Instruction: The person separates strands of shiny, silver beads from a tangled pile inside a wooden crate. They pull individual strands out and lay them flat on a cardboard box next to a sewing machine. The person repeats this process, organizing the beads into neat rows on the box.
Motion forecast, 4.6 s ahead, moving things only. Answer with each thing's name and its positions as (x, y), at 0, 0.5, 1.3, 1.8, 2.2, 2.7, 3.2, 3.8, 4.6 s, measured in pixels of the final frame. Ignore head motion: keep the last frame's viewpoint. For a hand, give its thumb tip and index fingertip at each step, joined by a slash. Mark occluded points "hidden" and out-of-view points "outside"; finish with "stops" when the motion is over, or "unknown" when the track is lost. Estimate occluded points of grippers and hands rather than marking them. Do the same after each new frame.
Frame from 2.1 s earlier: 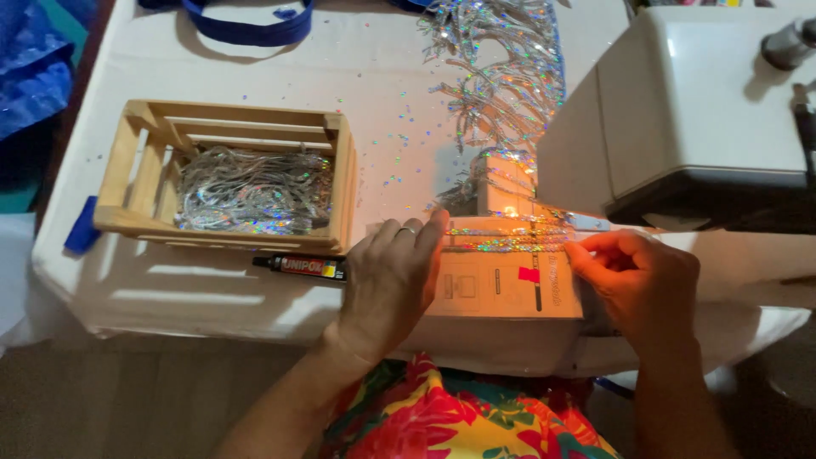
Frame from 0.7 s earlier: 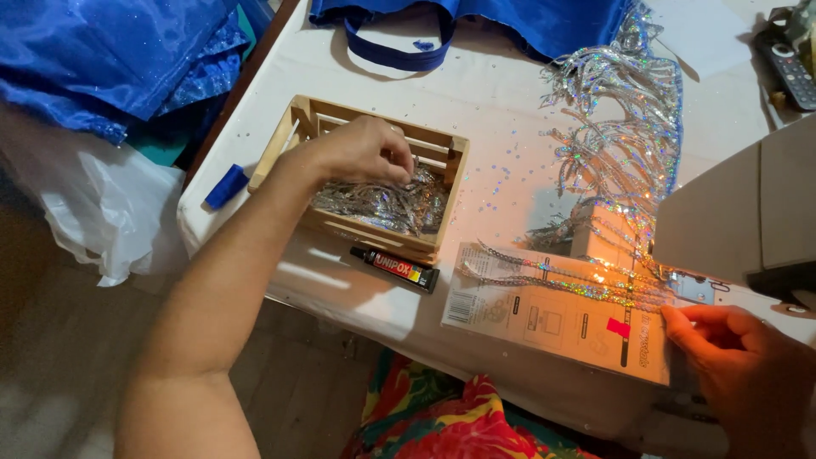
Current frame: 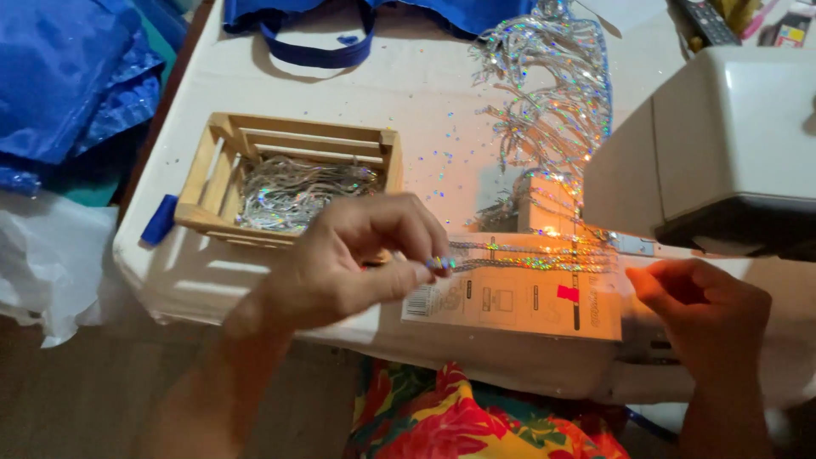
silver sequin strand: (414, 259) (444, 257) (467, 266) (534, 358) (564, 367) (548, 356) (560, 355) (572, 283) (569, 282)
left hand: (426, 271)/(417, 277) (523, 315)/(523, 317) (434, 229)/(424, 214) (545, 363)/(552, 316) (582, 372)/(571, 379) (586, 362)/(565, 374) (602, 363)/(576, 374) (567, 285)/(583, 286) (547, 293)/(580, 290)
right hand: (638, 274)/(649, 276) (569, 337)/(575, 306) (536, 293)/(539, 298) (565, 357)/(576, 348) (592, 365)/(598, 360) (593, 379)/(608, 347) (600, 356)/(610, 357) (630, 293)/(639, 283) (615, 295)/(629, 281)

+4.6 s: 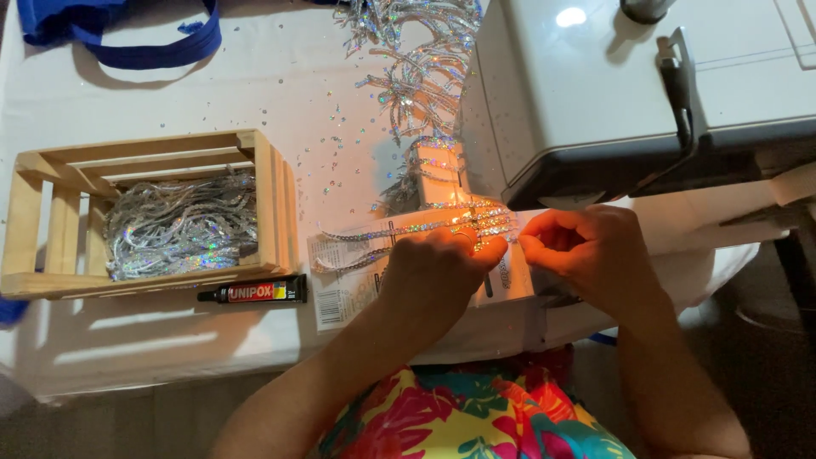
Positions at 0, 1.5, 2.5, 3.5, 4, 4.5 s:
silver sequin strand: (478, 249) (445, 254) (432, 255) stops
left hand: (459, 266)/(488, 255) (408, 253)/(423, 225) (208, 226)/(227, 215) (251, 241)/(252, 235) (247, 239)/(246, 235) (237, 233)/(248, 233)

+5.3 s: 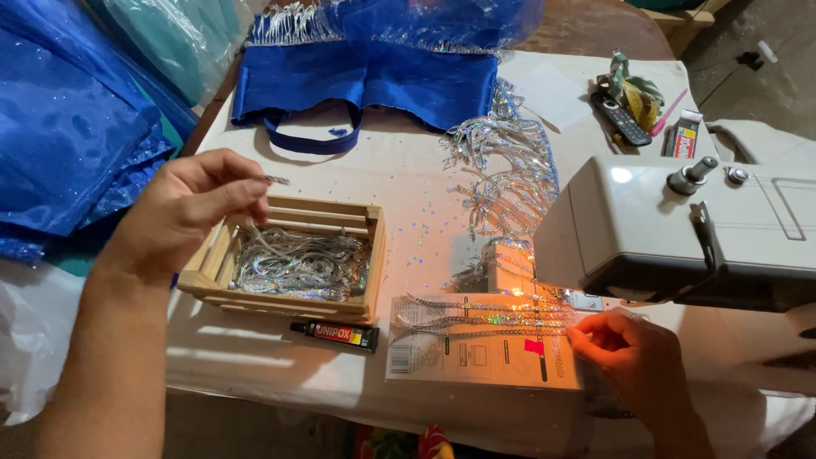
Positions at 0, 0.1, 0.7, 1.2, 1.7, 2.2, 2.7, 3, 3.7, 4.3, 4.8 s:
silver sequin strand: (255, 226) (276, 244) (465, 388) (511, 385) (513, 390) (510, 388) (512, 388) (517, 383) (534, 339) stops
left hand: (262, 192)/(267, 188) (300, 222)/(306, 219) (482, 389)/(478, 390) (531, 385)/(529, 387) (536, 393)/(533, 390) (529, 381)/(529, 387) (533, 382)/(532, 385) (535, 378)/(543, 379) (530, 344)/(547, 347) (523, 346)/(550, 344) (528, 350)/(550, 344)
right hand: (575, 338)/(585, 343) (575, 337)/(585, 341) (617, 332)/(615, 329) (581, 395)/(576, 379) (558, 391)/(557, 398) (546, 436)/(569, 425) (561, 401)/(560, 391) (576, 395)/(573, 392) (578, 346)/(583, 339) stops

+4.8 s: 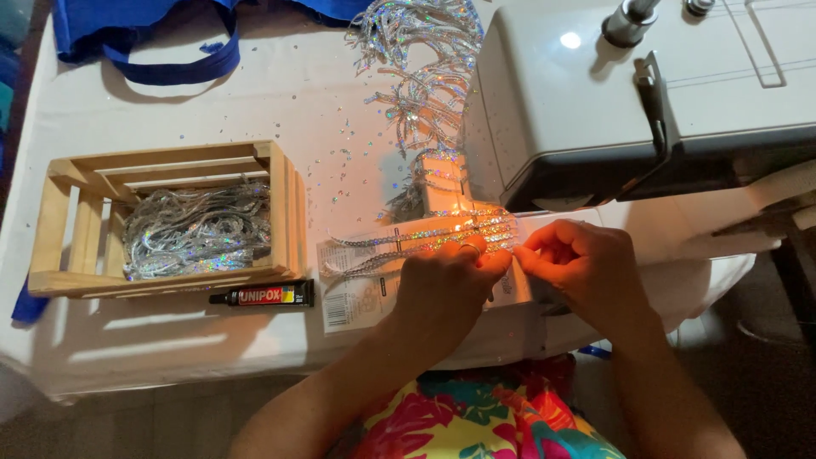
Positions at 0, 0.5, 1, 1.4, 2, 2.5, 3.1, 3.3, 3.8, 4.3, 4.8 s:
silver sequin strand: (482, 256) (449, 270) (436, 266) stops
left hand: (475, 276)/(496, 266) (431, 264)/(437, 256) (352, 258)/(356, 235) (283, 237)/(277, 222) (211, 238)/(243, 233) (211, 238)/(234, 236) (225, 234)/(239, 232) (237, 244)/(256, 234) (234, 225)/(243, 221) (242, 216)/(247, 212) (228, 209)/(241, 201)

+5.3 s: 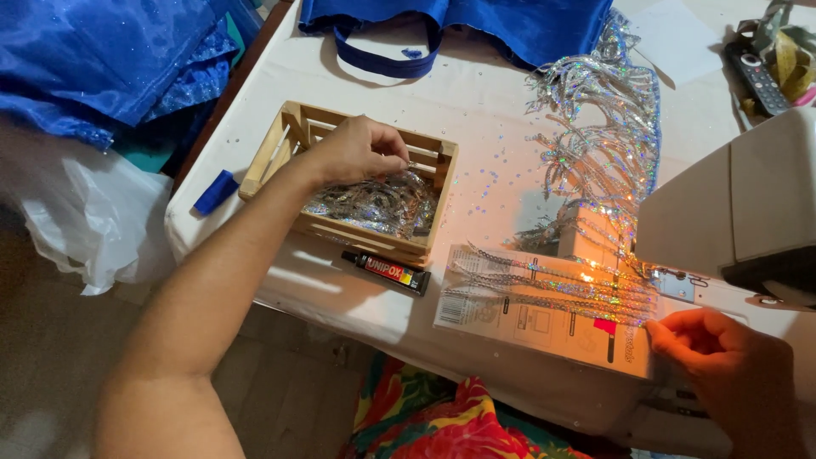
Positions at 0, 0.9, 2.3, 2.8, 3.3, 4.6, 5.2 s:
silver sequin strand: (398, 185) (456, 296) (570, 383) (574, 380) (575, 379) (598, 328) (599, 328)
left hand: (404, 166)/(406, 168) (477, 294)/(482, 281) (620, 392)/(617, 391) (623, 390)/(628, 391) (629, 386)/(635, 389) (611, 334)/(629, 341) (602, 333)/(620, 346)
right hand: (652, 333)/(662, 338) (659, 330)/(675, 338) (643, 411)/(653, 409) (643, 396)/(658, 405) (651, 396)/(657, 394) (661, 348)/(672, 344) (659, 353)/(672, 342)

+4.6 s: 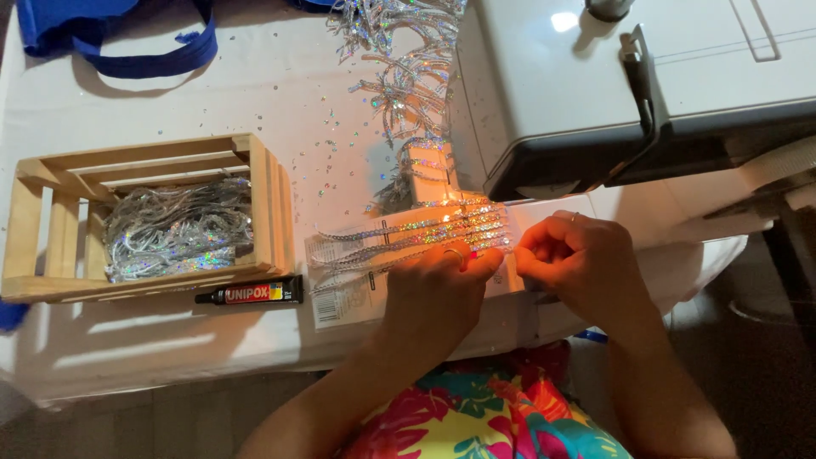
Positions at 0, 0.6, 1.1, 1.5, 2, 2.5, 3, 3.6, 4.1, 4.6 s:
silver sequin strand: (478, 258) (480, 257) (477, 255) (445, 265) (429, 267) stops
silver sequin strand: hidden hidden hidden hidden hidden hidden hidden (185, 202) (55, 204) (46, 282)
left hand: (472, 268)/(489, 269) (465, 270)/(483, 277) (469, 269)/(485, 270) (414, 260)/(422, 245) (325, 260)/(332, 249) (168, 212)/(186, 205) (239, 221)/(249, 205) (163, 184)/(168, 183) (22, 141)/(27, 134) (8, 223)/(0, 226)

